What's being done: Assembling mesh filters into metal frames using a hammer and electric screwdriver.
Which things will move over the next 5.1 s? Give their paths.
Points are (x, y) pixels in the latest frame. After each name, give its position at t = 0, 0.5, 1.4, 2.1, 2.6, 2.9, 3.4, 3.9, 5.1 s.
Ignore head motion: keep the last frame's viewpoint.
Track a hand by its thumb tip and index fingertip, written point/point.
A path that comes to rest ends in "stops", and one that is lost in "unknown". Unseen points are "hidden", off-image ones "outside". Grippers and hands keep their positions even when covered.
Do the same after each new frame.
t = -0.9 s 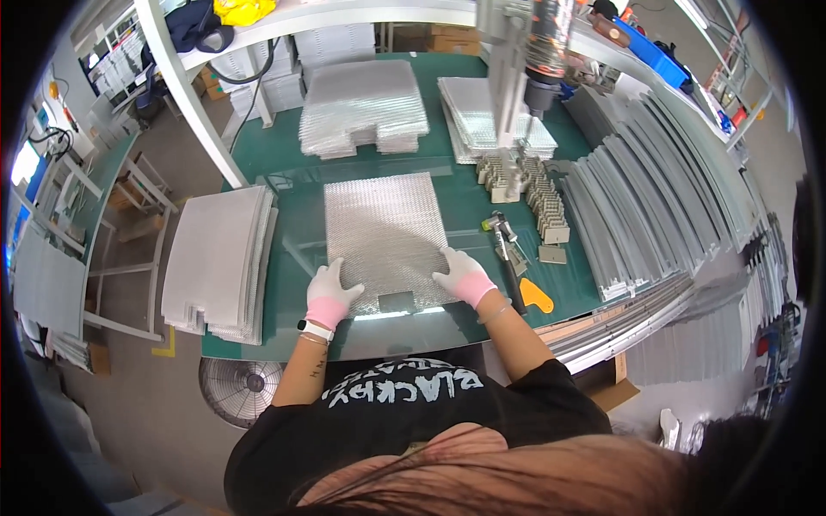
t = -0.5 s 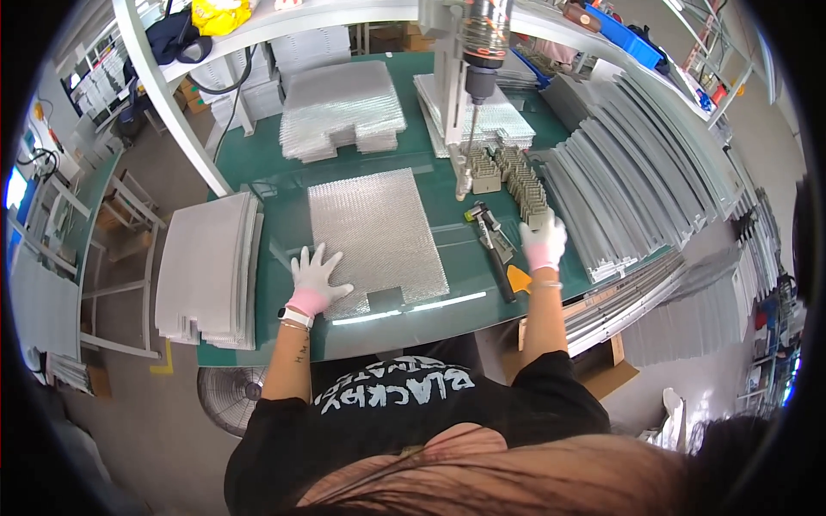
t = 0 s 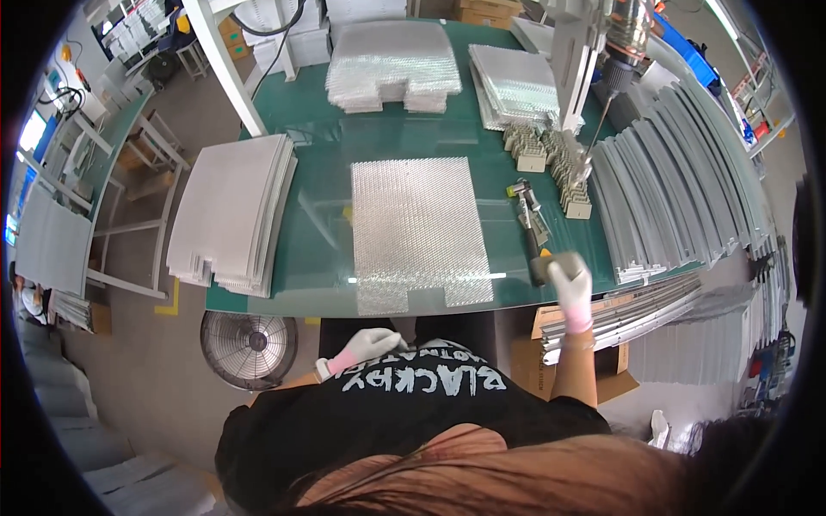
notched silver mesh sheet: (418, 230) (419, 239) (417, 244) (415, 244) (423, 247) (439, 271) (436, 273) (438, 272) (441, 278)
small gray-beige latch block: (560, 264) (431, 329) (422, 325) (422, 323) (429, 316) (470, 335) (467, 331) (463, 331) (464, 338)
left hand: (394, 334)/(399, 340) (397, 312)/(407, 310) (410, 319)/(414, 326) (406, 325)/(419, 323) (440, 290)/(454, 251) (472, 322)/(482, 285) (465, 316)/(472, 282) (459, 314)/(470, 280) (465, 321)/(475, 291)
right hand: (553, 265)/(551, 261) (436, 325)/(423, 326) (428, 324)/(420, 326) (447, 316)/(441, 319) (436, 321)/(419, 333) (486, 324)/(471, 320) (473, 316)/(468, 313) (468, 314)/(460, 316) (479, 321)/(468, 325)

